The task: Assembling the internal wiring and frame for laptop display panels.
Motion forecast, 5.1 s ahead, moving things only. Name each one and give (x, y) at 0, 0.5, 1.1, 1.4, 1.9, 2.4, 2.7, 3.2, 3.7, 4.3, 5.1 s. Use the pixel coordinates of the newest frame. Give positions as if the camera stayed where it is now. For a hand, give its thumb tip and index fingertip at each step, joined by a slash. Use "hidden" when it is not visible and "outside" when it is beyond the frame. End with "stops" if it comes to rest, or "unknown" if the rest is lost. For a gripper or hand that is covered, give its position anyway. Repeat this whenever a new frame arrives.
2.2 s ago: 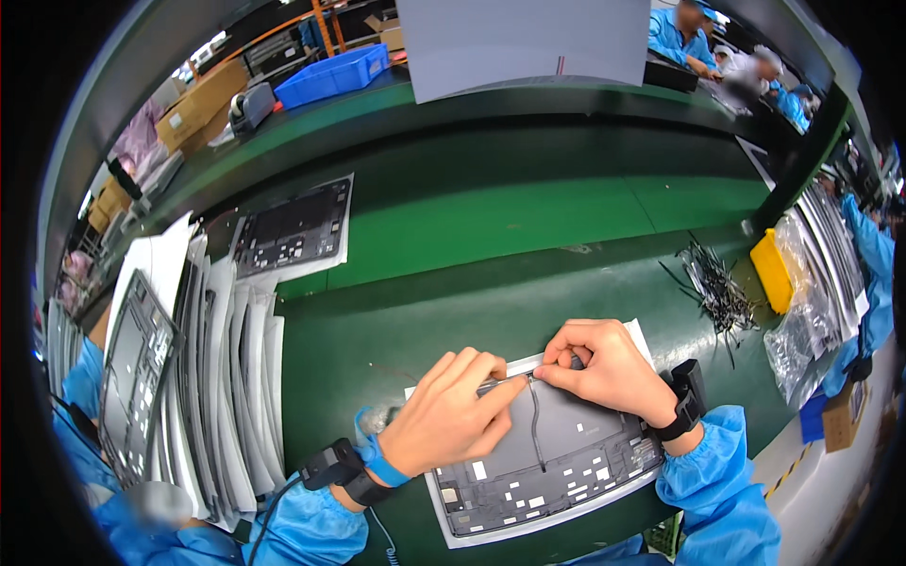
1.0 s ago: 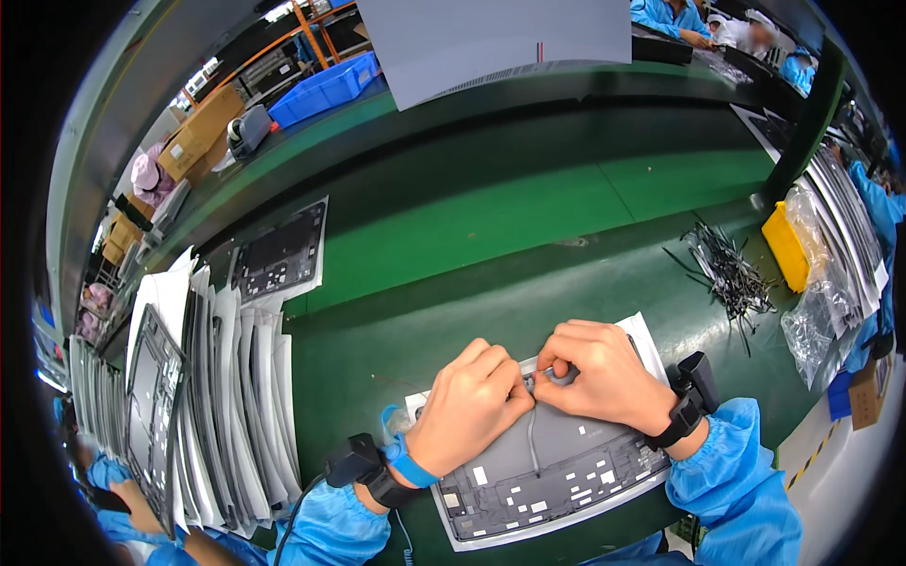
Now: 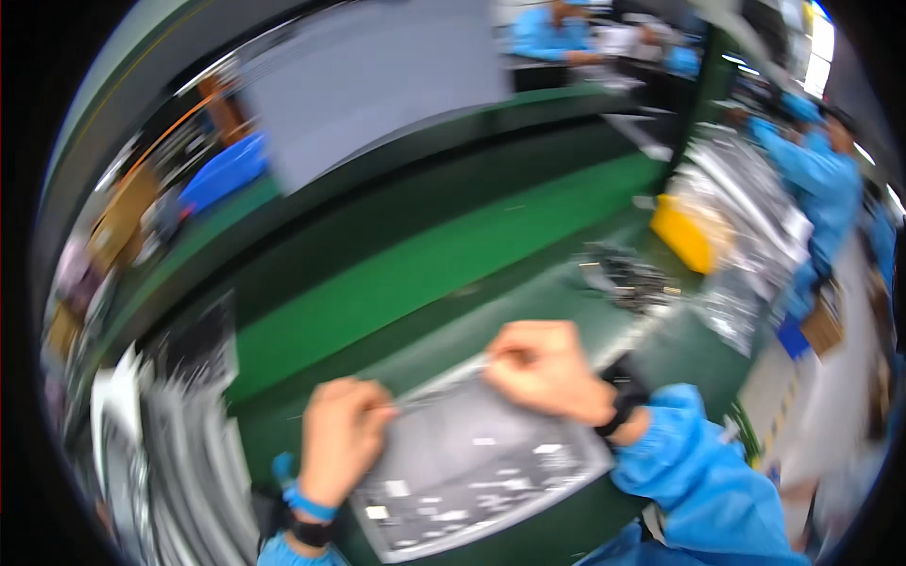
dark panel frame on white foam sheet: (474, 460) (366, 273) (357, 242) (332, 259) (275, 304) stops
left hand: (392, 404)/(377, 401) (292, 256)/(291, 253) (284, 236)/(281, 239) (348, 303)/(339, 300) (460, 397)/(444, 399) (470, 392)/(453, 395) (467, 400)/(448, 405) (419, 431)/(398, 448) (422, 426)/(400, 445) (441, 415)/(420, 431) (428, 422)/(406, 442)
right hand: (496, 359)/(502, 357) (450, 371)/(462, 376) (442, 381)/(451, 388) (450, 386)/(463, 392) (515, 352)/(528, 362) (509, 367)/(528, 371) (506, 378)/(525, 378) (459, 409)/(462, 404) (468, 420)/(466, 413) (498, 403)/(494, 404) (471, 412)/(467, 404)

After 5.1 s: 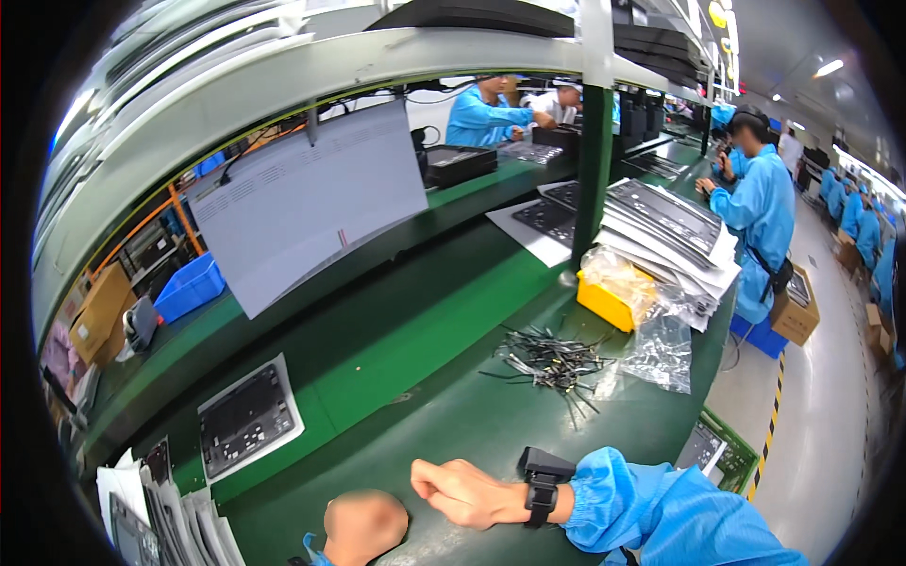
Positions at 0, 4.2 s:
left hand: (398, 507)/(381, 524) (434, 503)/(407, 526)
right hand: (430, 495)/(426, 488) (622, 528)/(639, 565)

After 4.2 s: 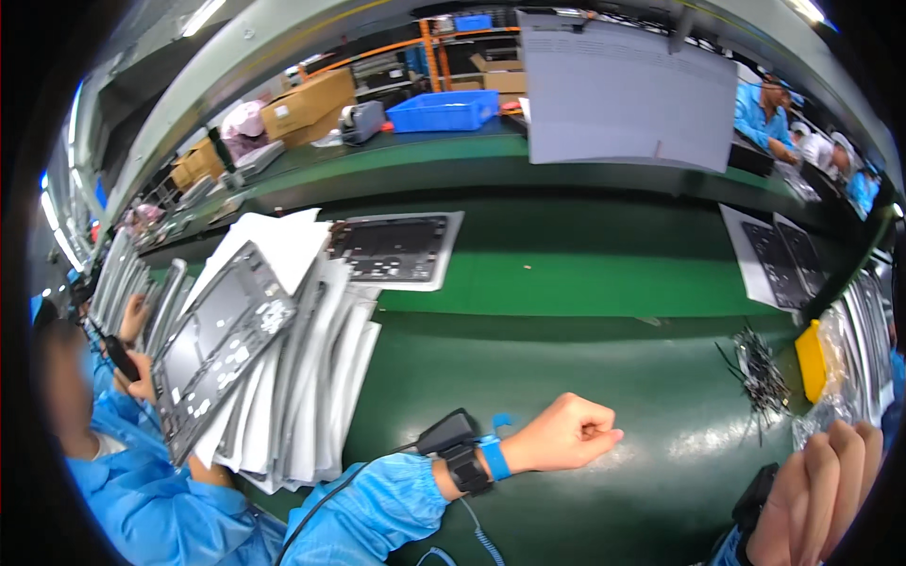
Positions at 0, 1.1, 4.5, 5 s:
left hand: (614, 432)/(572, 438) (614, 430)/(573, 435) (305, 361)/(378, 455) (349, 378)/(477, 447)

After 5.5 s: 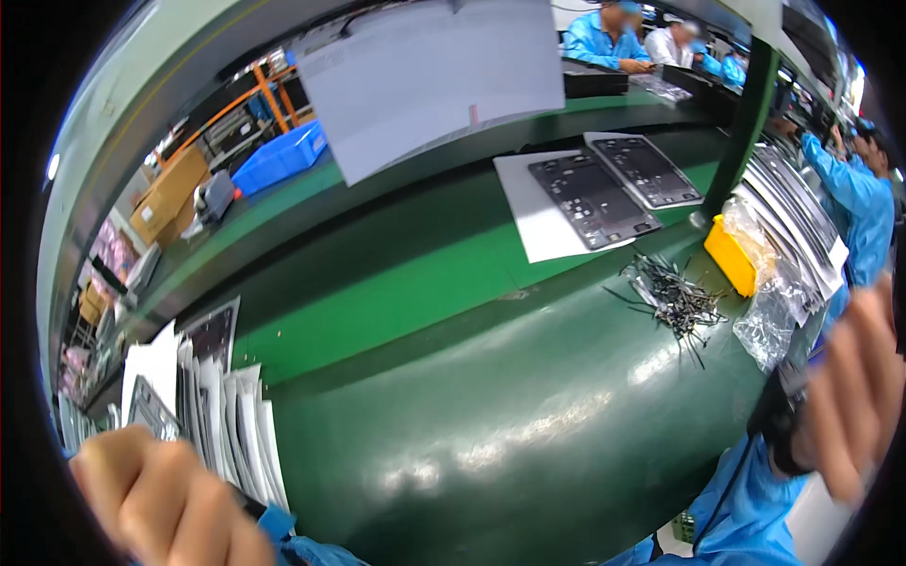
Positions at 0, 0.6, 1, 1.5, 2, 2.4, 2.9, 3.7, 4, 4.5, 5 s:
dark panel frame on white foam sheet: (593, 200) (575, 211) (528, 222) (453, 347) (507, 470) (520, 484) stops
thin black flex cable: hidden hidden hidden (631, 309) (719, 221) (499, 424) (505, 453) (505, 451) (507, 453) (499, 465) (500, 465)

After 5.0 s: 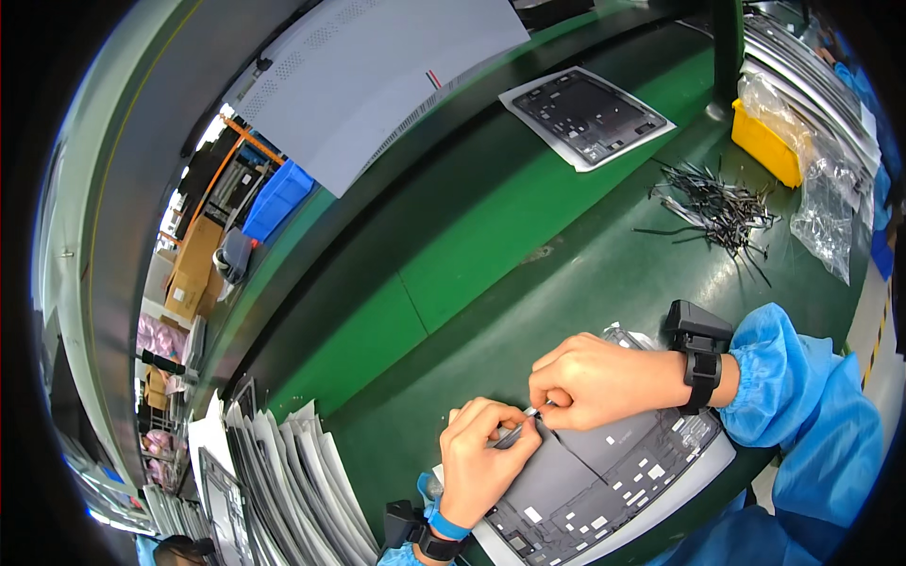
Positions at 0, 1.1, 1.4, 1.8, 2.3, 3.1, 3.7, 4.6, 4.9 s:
dark panel frame on white foam sheet: (589, 460) (589, 460) (589, 460) (589, 460) (589, 460) (602, 446) (533, 402) (377, 281) (338, 309)
left hand: (527, 420)/(519, 422) (532, 423)/(523, 420) (535, 421)/(528, 419) (533, 422)/(525, 423) (528, 418)/(526, 416) (522, 437)/(510, 434) (444, 382)/(438, 388) (340, 264)/(335, 267) (430, 198)/(425, 244)
right hand: (554, 414)/(553, 404) (556, 413)/(573, 401) (565, 410)/(569, 400) (555, 406)/(554, 399) (561, 403)/(556, 396) (612, 307)/(613, 306) (605, 303)/(606, 304) (596, 317)/(597, 316) (593, 313)/(598, 316)

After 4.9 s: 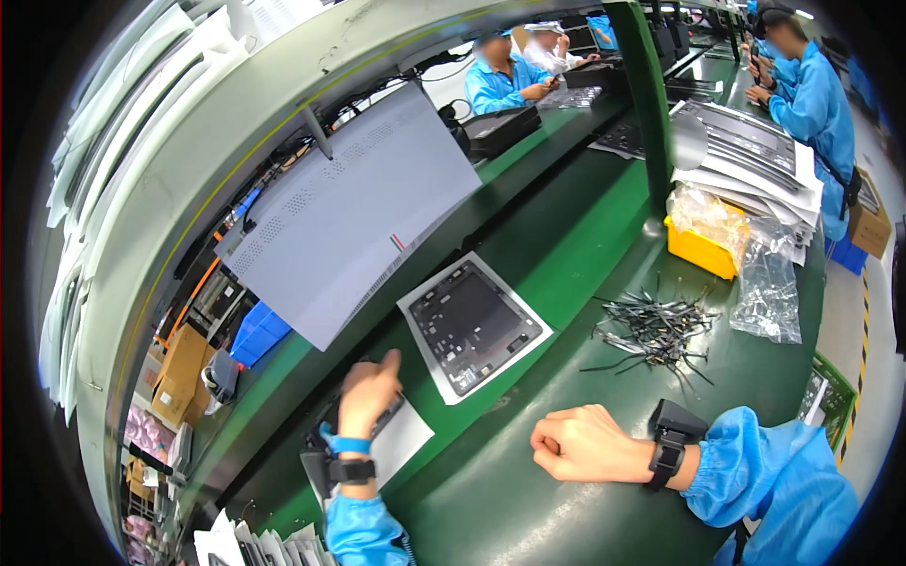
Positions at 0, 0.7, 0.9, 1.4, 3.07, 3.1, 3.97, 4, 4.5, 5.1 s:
dark panel frame on white foam sheet: (473, 325) (441, 372) (449, 402) (483, 544) outside stops
thin black flex cable: hidden hidden hidden (604, 290) (546, 535) (546, 536) (552, 565) stops
left hand: (395, 353)/(394, 391) (397, 416)/(386, 409) (432, 454)/(383, 423) outside/(506, 565) (531, 542)/(526, 534) (534, 542)/(527, 534) (516, 542)/(517, 534) (509, 541)/(510, 534) (511, 547)/(508, 542) (517, 551)/(519, 544)
right hand: (543, 449)/(549, 449) (576, 358)/(583, 354) (596, 340)/(587, 332) (612, 290)/(606, 284) (550, 530)/(538, 527) (550, 530)/(539, 526) (560, 534)/(557, 531) stops

